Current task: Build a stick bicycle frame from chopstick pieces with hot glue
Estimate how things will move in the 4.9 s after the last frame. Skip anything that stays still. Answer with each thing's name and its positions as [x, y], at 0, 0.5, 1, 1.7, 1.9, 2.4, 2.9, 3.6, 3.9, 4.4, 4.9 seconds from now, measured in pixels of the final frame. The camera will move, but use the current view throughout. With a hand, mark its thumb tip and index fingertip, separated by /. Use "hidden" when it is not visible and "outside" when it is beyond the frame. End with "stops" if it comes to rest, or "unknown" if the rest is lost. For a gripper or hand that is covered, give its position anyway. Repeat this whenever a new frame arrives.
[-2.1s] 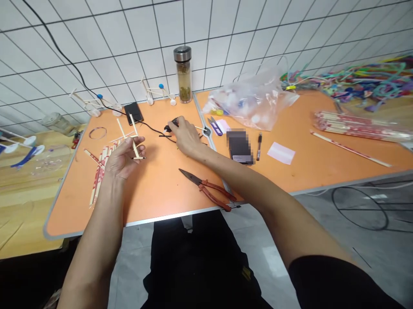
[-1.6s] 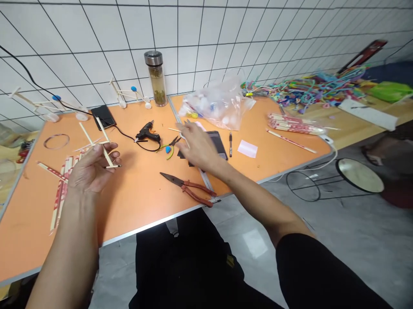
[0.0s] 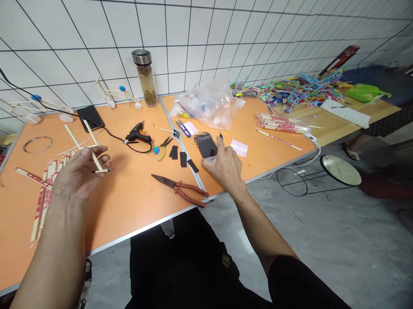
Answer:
wooden stick fork frame with handlebar: [90, 149] [91, 150] [93, 150] [111, 155] [116, 155] [113, 155] [113, 154] [115, 154] [115, 154] [116, 154] [118, 156]
smartphone with purple case: [206, 145] [209, 140] [208, 135] [207, 140] stops
left hand: [92, 148]/[95, 150] [93, 148]/[95, 150] [94, 148]/[97, 150] [113, 150]/[117, 154] [116, 151]/[122, 154] [114, 150]/[119, 154] [116, 150]/[120, 154] [117, 150]/[121, 154] [117, 151]/[121, 154] [118, 151]/[122, 154] [121, 152]/[124, 156]
right hand: [205, 159]/[219, 137] [210, 152]/[222, 131] [207, 146]/[219, 127] [137, 152]/[130, 144] [137, 155]/[131, 148] [136, 157]/[125, 147] [136, 159]/[123, 149] [136, 160]/[123, 150] [135, 160]/[123, 149] [135, 159]/[123, 149] [133, 158]/[129, 151]

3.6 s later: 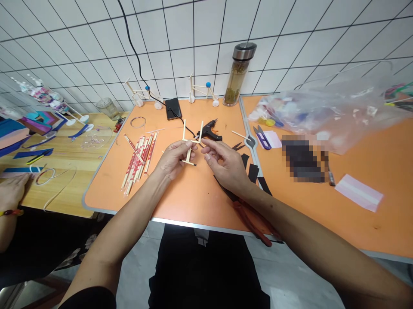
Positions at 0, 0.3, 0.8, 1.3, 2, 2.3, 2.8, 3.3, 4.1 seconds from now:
left hand: [196, 140]/[194, 145] [196, 141]/[194, 145] [197, 142]/[195, 145] [199, 144]/[196, 147] [200, 145]/[199, 149] [201, 146]/[200, 149] [202, 146]/[201, 150] [202, 145]/[200, 150] [198, 144]/[195, 147]
right hand: [206, 155]/[198, 141] [206, 155]/[199, 141] [206, 154]/[199, 140] [205, 152]/[203, 144] [204, 151]/[208, 148] [204, 151]/[207, 149] [204, 150]/[208, 151] [204, 151]/[208, 150] [236, 148]/[232, 142]

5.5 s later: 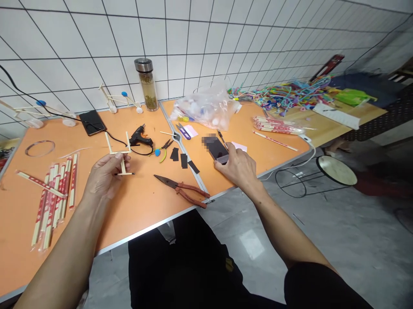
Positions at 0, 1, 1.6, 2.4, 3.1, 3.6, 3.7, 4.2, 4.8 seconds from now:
wooden stick fork frame with handlebar: [121, 155] [120, 155] [122, 154] [123, 157] [125, 155] [126, 155] stops
smartphone with purple case: [216, 149] [238, 147] [242, 132] [231, 132] [231, 132] [231, 132] [231, 132] [231, 132] hidden
left hand: [127, 153]/[125, 155] [128, 155]/[125, 155] [128, 155]/[125, 156] [125, 153]/[127, 156] [128, 152]/[130, 158] [129, 152]/[130, 157] [129, 152]/[130, 157] [130, 153]/[132, 158] [132, 153]/[134, 158]
right hand: [218, 160]/[227, 144] [238, 158]/[250, 144] [242, 142]/[254, 130] [145, 151]/[145, 148] [136, 156]/[138, 152] [135, 155]/[138, 152] [135, 154]/[138, 152] [134, 157]/[138, 152] [132, 156]/[140, 152]

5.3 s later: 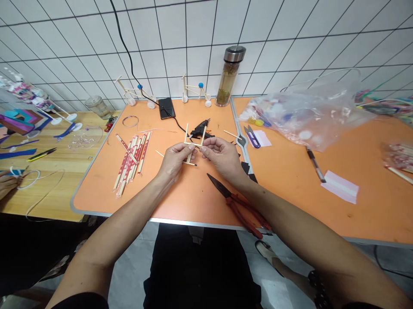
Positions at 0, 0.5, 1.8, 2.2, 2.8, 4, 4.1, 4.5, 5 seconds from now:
wooden stick fork frame with handlebar: [193, 146] [194, 148] [196, 150] [195, 151] [186, 145] [203, 154] stops
left hand: [198, 144]/[195, 150] [200, 146]/[197, 151] [196, 143]/[194, 150] [196, 144]/[193, 149] [187, 139]/[182, 142] [203, 152]/[197, 154] [202, 151]/[196, 154] [199, 149]/[193, 151] [203, 151]/[198, 155]
right hand: [196, 148]/[203, 146] [197, 148]/[200, 146] [199, 148]/[202, 150] [198, 148]/[202, 150] [192, 157]/[196, 149] [205, 141]/[211, 145] [203, 142]/[208, 144] [200, 146]/[203, 146] [198, 147]/[204, 150]

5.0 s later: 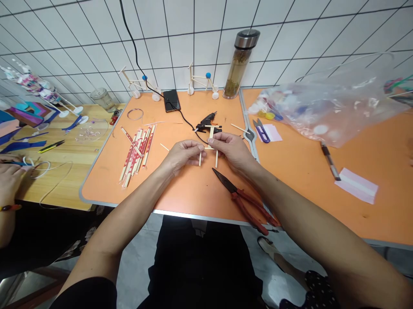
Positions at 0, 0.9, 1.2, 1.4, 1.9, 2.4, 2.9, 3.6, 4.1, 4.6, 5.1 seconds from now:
wooden stick fork frame with handlebar: [210, 147] [209, 147] [209, 148] [209, 148] [198, 141] [189, 145] stops
short chopstick piece: [165, 147] [165, 147] [165, 147] [165, 147] hidden hidden hidden [168, 148] [191, 149] [200, 155] [198, 156]
left hand: [209, 145]/[204, 149] [209, 147]/[203, 152] [210, 149]/[204, 154] [210, 148]/[203, 153] [202, 144]/[195, 147] [185, 147]/[183, 152] [177, 140]/[180, 142] [162, 148]/[166, 150] [190, 149]/[190, 150] [198, 156]/[199, 158] [188, 156]/[188, 159]
right hand: [204, 140]/[211, 144] [204, 142]/[210, 145] [204, 142]/[209, 145] [204, 142]/[209, 145] [209, 137]/[211, 140] [213, 144]/[210, 145] [227, 130]/[222, 132] [236, 128]/[231, 129] [215, 144]/[209, 143] [205, 154]/[203, 156] [206, 154]/[204, 157]

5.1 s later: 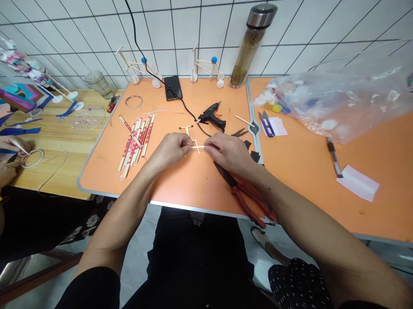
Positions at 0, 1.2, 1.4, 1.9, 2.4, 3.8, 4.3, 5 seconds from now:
short chopstick piece: [199, 148] [194, 157] stops
left hand: [188, 148]/[189, 151] [185, 170]/[187, 169] [198, 181]/[196, 176] [209, 186]/[202, 175] [209, 184]/[202, 171] stops
right hand: [207, 146]/[205, 149] [204, 156]/[204, 160] [206, 156]/[205, 159] [207, 155]/[205, 158] [206, 155]/[206, 159] [207, 155]/[206, 159] [207, 155]/[206, 159] [200, 155]/[199, 160]

